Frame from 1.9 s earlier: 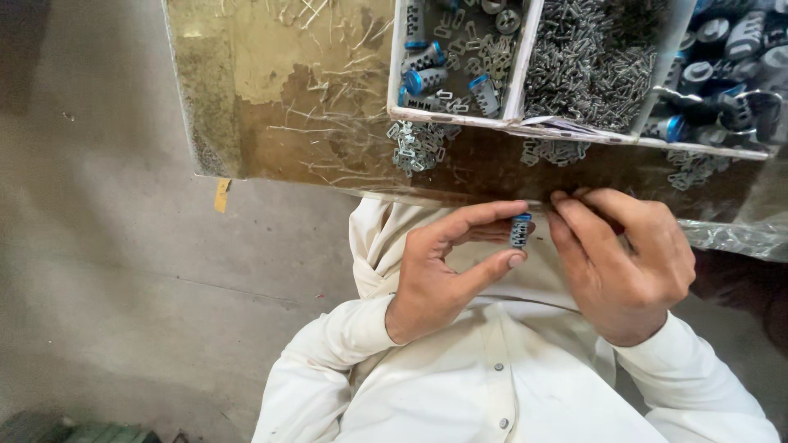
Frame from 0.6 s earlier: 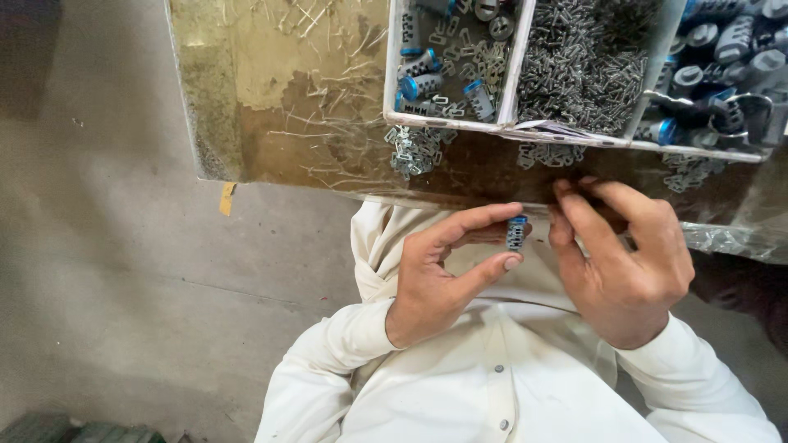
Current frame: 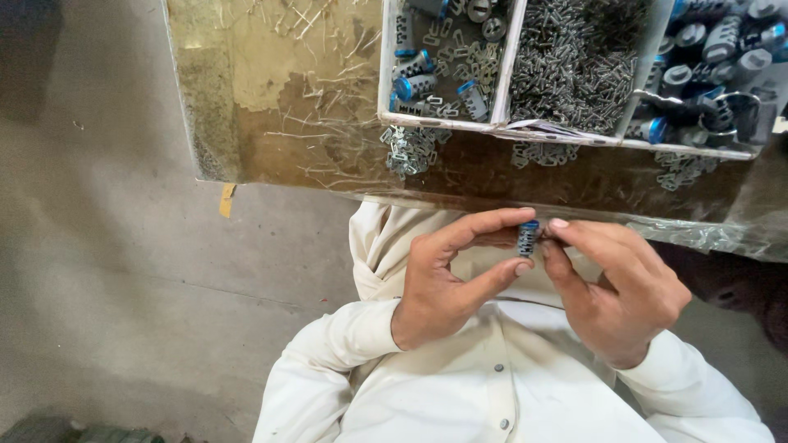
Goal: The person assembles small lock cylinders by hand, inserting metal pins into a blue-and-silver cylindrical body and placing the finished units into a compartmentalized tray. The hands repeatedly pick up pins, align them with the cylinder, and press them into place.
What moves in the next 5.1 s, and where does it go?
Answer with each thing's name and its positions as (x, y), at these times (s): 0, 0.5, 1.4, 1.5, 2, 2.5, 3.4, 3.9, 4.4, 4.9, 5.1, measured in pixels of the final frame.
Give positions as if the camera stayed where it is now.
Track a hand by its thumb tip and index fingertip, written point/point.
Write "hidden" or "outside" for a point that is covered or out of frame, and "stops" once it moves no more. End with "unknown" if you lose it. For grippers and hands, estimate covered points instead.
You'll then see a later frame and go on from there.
blue-and-silver lock cylinder: (527, 239) (529, 240) (508, 233) (482, 223) (442, 211) (487, 223) (505, 268) (530, 271) (519, 278) hidden hidden
black-headed keys on a ring: (707, 114) (707, 114) (707, 114) (707, 114) (707, 114) (707, 114) (764, 160) (603, 270) (558, 280) hidden hidden
left hand: (521, 267)/(524, 211) (518, 267)/(527, 213) (502, 262)/(501, 205) (483, 252)/(476, 197) (450, 240)/(435, 187) (487, 253)/(484, 195) (504, 281)/(502, 251) (520, 288)/(526, 260) (518, 298)/(515, 247) (488, 80)/(483, 59) (499, 68)/(485, 51)
right hand: (548, 242)/(562, 230) (538, 248)/(554, 239) (533, 231)/(538, 210) (514, 217)/(510, 194) (475, 204)/(472, 187) (506, 236)/(508, 218) (750, 166)/(779, 148) (614, 258)/(613, 244) (546, 299)/(553, 255) (699, 294)/(768, 214) (617, 251)/(622, 211)

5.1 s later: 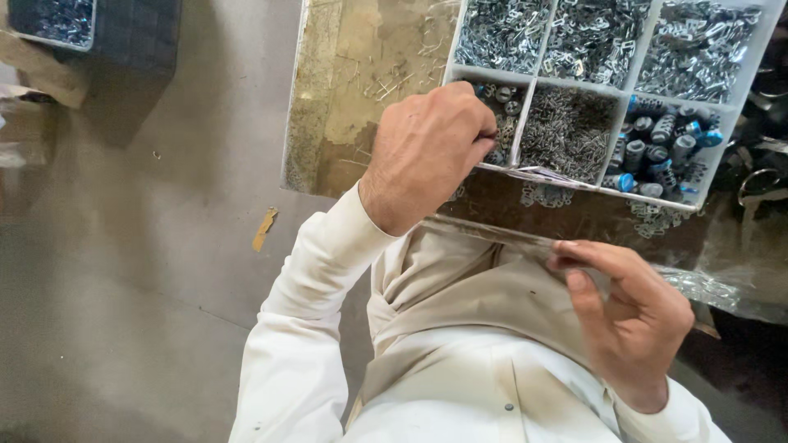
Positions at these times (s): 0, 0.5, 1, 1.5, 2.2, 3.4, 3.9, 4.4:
blue-and-silver lock cylinder: hidden hidden (553, 195) (561, 219) (586, 94) (571, 104) (570, 106) (566, 112)
left hand: (495, 141)/(486, 131) (485, 144)/(476, 124) (527, 195)/(539, 173) (553, 234)/(567, 178) (568, 117)/(608, 60) (560, 119)/(597, 66) (561, 118)/(596, 66) (552, 115)/(596, 72)
right hand: (573, 269)/(575, 240) (570, 247)/(564, 224) (572, 223)/(590, 189) (569, 238)/(575, 222) (591, 122)/(607, 97) (584, 119)/(594, 118) (580, 122)/(593, 122) (574, 121)/(589, 118)

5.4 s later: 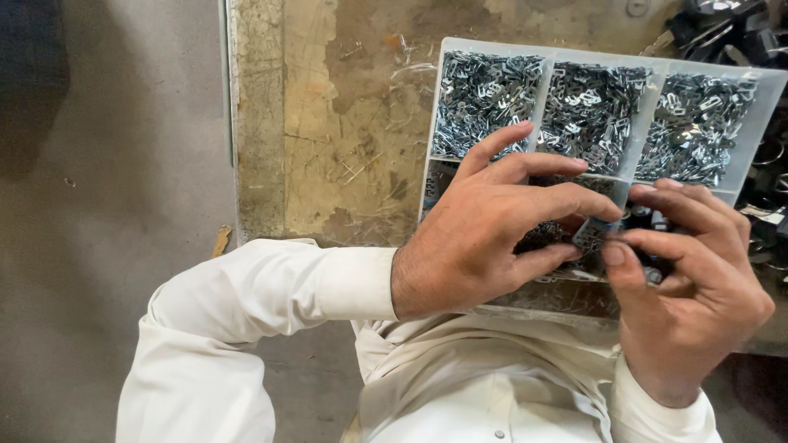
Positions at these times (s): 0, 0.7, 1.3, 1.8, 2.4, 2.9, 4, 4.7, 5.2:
blue-and-silver lock cylinder: (592, 233) (587, 234) (582, 238) (581, 237) (587, 231) (580, 238) (581, 236) (579, 234) (572, 229)
left hand: (572, 260)/(613, 211) (569, 263)/(608, 213) (569, 265)/(600, 210) (571, 263)/(600, 210) (571, 256)/(610, 206) (567, 255)/(606, 218) (563, 258)/(601, 206) (569, 263)/(594, 210) (557, 248)/(599, 206)
right hand: (608, 238)/(620, 236) (592, 241)/(610, 238) (602, 233)/(615, 230) (591, 234)/(610, 236) (596, 243)/(615, 233) (584, 252)/(607, 245) (581, 238)/(607, 237) (593, 235)/(616, 243) (600, 245)/(598, 244)

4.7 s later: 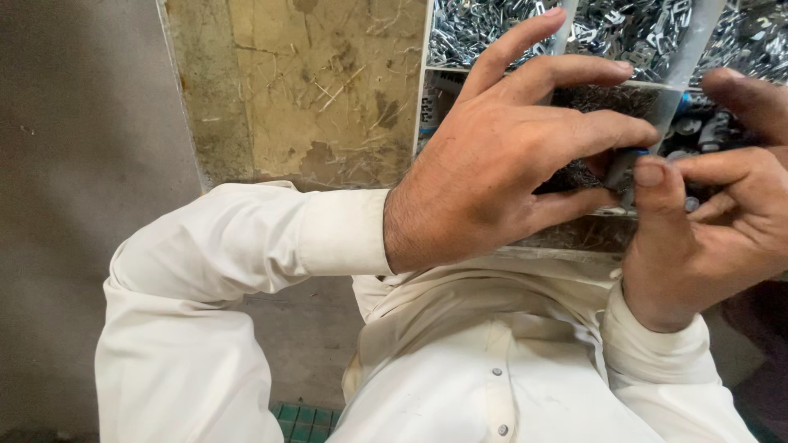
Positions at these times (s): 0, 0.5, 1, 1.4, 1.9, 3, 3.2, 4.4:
blue-and-silver lock cylinder: (624, 167) (616, 160) (570, 404) (553, 391) (583, 367) (569, 327) (560, 323) (561, 316)
black-headed keys on a ring: hidden hidden hidden outside (733, 222) (711, 228) stops
left hand: (607, 203)/(650, 134) (592, 186)/(658, 128) (564, 430)/(579, 380) (553, 415)/(557, 370) (576, 391)/(589, 346) (563, 353)/(574, 308) (559, 348)/(568, 302) (555, 339)/(564, 293)
right hand: (637, 168)/(661, 177) (656, 180)/(641, 178) outside outside (744, 242)/(779, 236) (645, 280)/(660, 266) (649, 279)/(663, 264) (583, 326)/(600, 325)

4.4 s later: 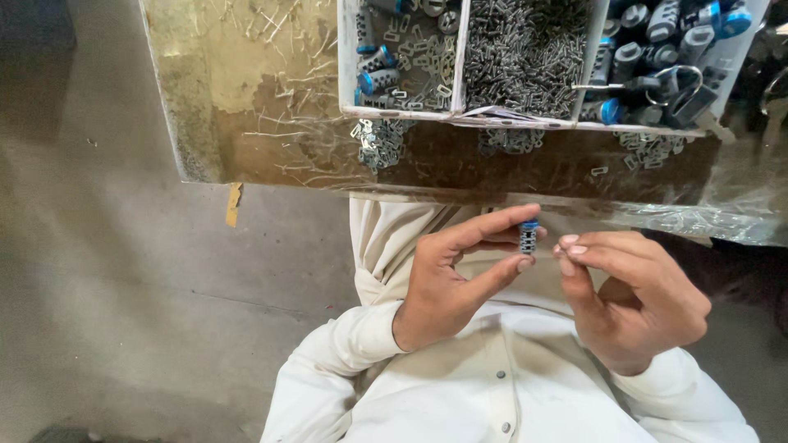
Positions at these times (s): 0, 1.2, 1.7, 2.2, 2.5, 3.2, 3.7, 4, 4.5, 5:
blue-and-silver lock cylinder: (528, 237) (530, 237) (533, 242) (535, 241) (531, 237) (531, 245) (445, 222) (412, 213) (482, 238) (503, 241)
small flat metal wafer: (600, 171) (564, 246) hidden hidden hidden hidden hidden hidden hidden hidden
left hand: (524, 265)/(530, 210) (527, 267)/(530, 212) (527, 270)/(534, 216) (532, 272)/(535, 215) (530, 268)/(532, 210) (524, 270)/(530, 216) (452, 252)/(442, 199) (422, 237)/(408, 190) (485, 266)/(479, 212) (501, 271)/(501, 215)
right hand: (556, 250)/(571, 240) (563, 249)/(576, 237) (550, 249)/(561, 234) (614, 204)/(630, 186) (592, 227)/(605, 220) (545, 252)/(556, 242) (478, 216)/(465, 187) (447, 194)/(432, 171) (500, 247)/(506, 233) (534, 254)/(547, 243)

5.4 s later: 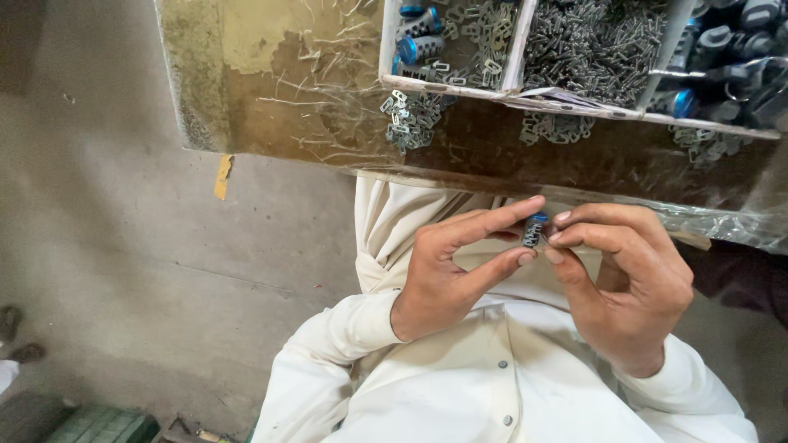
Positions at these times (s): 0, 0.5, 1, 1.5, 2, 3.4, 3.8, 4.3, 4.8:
blue-and-silver lock cylinder: (533, 230) (537, 232) (526, 220) (519, 217) (534, 221) (530, 229) (527, 224) (535, 228) (524, 222)
small flat metal wafer: hidden hidden hidden (561, 164) (561, 164) (561, 164) (543, 227) hidden hidden
left hand: (527, 260)/(533, 200) (528, 261)/(538, 203) (522, 250)/(524, 193) (517, 248)/(517, 192) (530, 251)/(533, 192) (525, 259)/(531, 201) (523, 255)/(525, 198) (528, 259)/(536, 200) (522, 255)/(525, 194)
right hand: (548, 243)/(562, 231) (548, 241)/(564, 229) (582, 194)/(578, 163) (589, 193)/(594, 168) (564, 235)/(580, 222) (572, 215)/(578, 192) (549, 228)/(566, 215) (548, 243)/(564, 229) (582, 205)/(585, 184)

